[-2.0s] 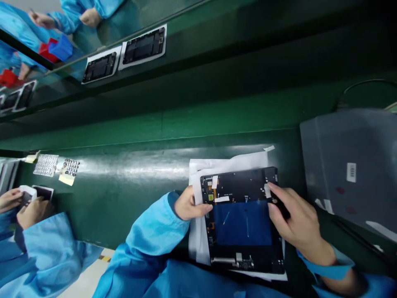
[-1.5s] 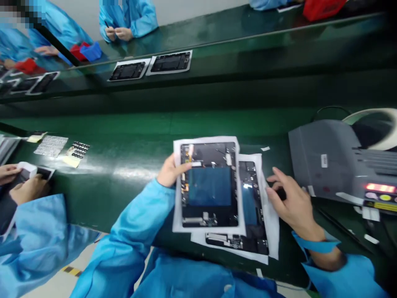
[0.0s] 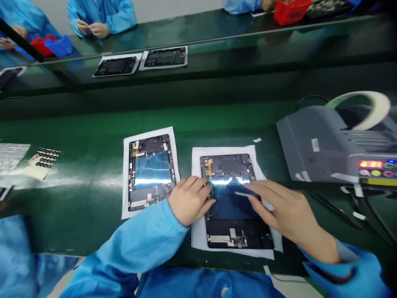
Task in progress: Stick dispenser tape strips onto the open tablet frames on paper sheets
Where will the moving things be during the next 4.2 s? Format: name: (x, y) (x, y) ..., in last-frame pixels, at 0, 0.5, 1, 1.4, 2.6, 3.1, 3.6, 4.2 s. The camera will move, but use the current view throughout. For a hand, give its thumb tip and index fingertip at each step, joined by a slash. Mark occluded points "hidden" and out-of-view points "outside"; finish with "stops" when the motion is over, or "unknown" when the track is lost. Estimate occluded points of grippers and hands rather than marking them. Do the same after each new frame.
white tape strip: (242, 195) (215, 159) (212, 158) stops
white tape strip: hidden hidden hidden hidden hidden (365, 188) (282, 189) (215, 190)
left hand: (213, 197)/(210, 190) (218, 180)/(212, 165) (215, 176)/(212, 166) (212, 174)/(212, 165) (212, 177)/(211, 164) (212, 186)/(215, 173) (211, 191)/(210, 178) (214, 195)/(213, 177)
right hand: (254, 200)/(247, 186) (223, 159)/(218, 157) (220, 159)/(217, 154) (217, 165)/(212, 157) (221, 174)/(212, 168) (351, 204)/(381, 185) unknown

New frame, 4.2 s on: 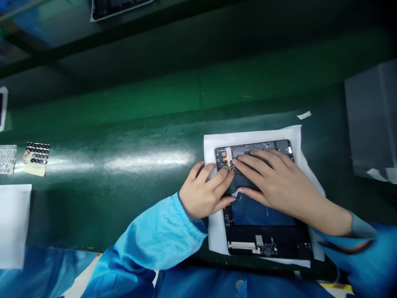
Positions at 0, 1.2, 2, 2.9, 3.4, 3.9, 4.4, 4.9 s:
white tape strip: (236, 192) (228, 170) (228, 172) (241, 174) (250, 175) stops
white tape strip: hidden hidden hidden hidden outside (297, 190) (279, 193) (276, 195)
left hand: (235, 198)/(232, 173) (230, 187)/(235, 173) (232, 187)/(234, 173) (227, 181)/(240, 172) (228, 179)/(235, 174) (281, 178)/(265, 174) (271, 164)/(264, 165) (281, 163)/(274, 163)
right hand: (239, 184)/(234, 162) (251, 175)/(236, 174) (251, 173)/(236, 173) unknown

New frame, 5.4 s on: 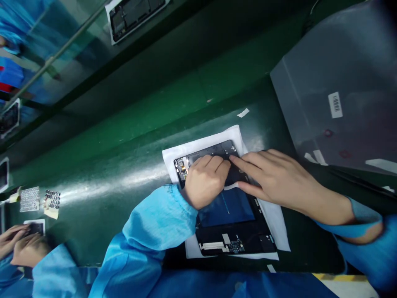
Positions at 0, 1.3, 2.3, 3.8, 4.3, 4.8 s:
open black tablet frame on white paper sheet: (222, 198) (222, 198) (222, 198) (216, 196) (126, 198) (126, 198)
white tape strip: (185, 162) (185, 162) (185, 162) (174, 162) (105, 173) (105, 173)
white tape strip: (192, 184) (192, 184) (192, 184) (188, 180) (112, 183) (112, 183)
white tape strip: (231, 186) (248, 156) (230, 161) (234, 160) (132, 171) (132, 171)
white tape strip: hidden hidden hidden hidden outside (247, 205)
left hand: (227, 166)/(227, 166) (229, 164)/(227, 165) (187, 156)/(186, 149) (168, 189)/(172, 171) unknown
right hand: (237, 179)/(232, 158) (250, 165)/(240, 153) (241, 181)/(232, 164) (252, 191)/(248, 177) (376, 174)/outside (268, 212)/(257, 204)

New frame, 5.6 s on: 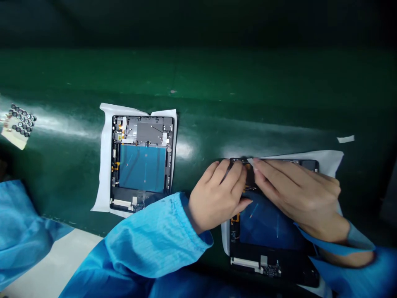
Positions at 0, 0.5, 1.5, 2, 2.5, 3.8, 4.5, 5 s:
white tape strip: hidden hidden hidden outside hidden (258, 211) (244, 189) (244, 190)
left hand: (254, 199)/(246, 168) (251, 198)/(245, 173) (243, 196)/(247, 169) (234, 196)/(243, 174) (236, 211)/(240, 190) (245, 203)/(249, 181) (243, 197)/(254, 186) (244, 198)/(253, 188)
right hand: (261, 173)/(254, 161) (256, 174)/(248, 167) (272, 211)/(261, 194) outside unknown

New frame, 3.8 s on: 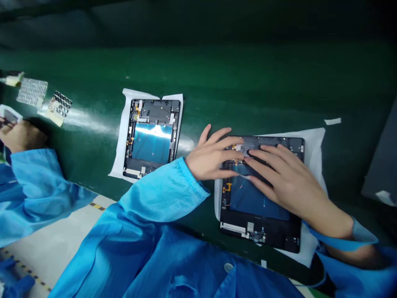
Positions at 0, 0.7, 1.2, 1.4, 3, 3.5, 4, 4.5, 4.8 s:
white tape strip: (244, 176) (235, 162) (235, 162) (235, 163) (248, 161) (248, 161) (248, 161) hidden hidden
white tape strip: hidden hidden hidden hidden hidden hidden (271, 227) (254, 192) (245, 187)
left hand: (237, 177)/(242, 159) (235, 172)/(246, 162) (236, 173)/(244, 163) (235, 172)/(243, 163) (236, 181)/(246, 163) (222, 191)/(227, 190) (198, 193)/(200, 186) (254, 161)/(245, 163) (252, 158)/(244, 161)
right hand: (251, 175)/(243, 157) (256, 168)/(241, 165) stops

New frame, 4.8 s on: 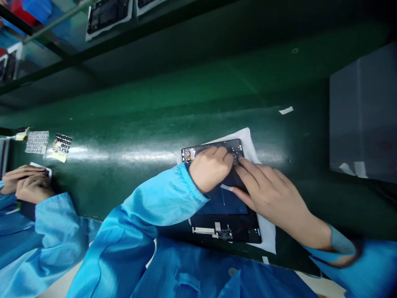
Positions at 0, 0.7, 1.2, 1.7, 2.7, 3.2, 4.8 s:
white tape strip: (227, 188) (229, 191) (239, 190) (231, 183) (230, 184) (231, 177) (248, 153)
left hand: (228, 159)/(224, 163) (230, 152)/(228, 156) (247, 157)/(236, 164) (231, 164)/(228, 163) (229, 162)/(227, 161) (231, 161)/(229, 161) (232, 167)/(233, 162)
right hand: (235, 185)/(235, 167) (235, 188)/(233, 171) (245, 188)/(249, 181) (238, 183)/(239, 164) (238, 182)/(237, 164) (237, 176)/(237, 155) (250, 163)/(242, 152)

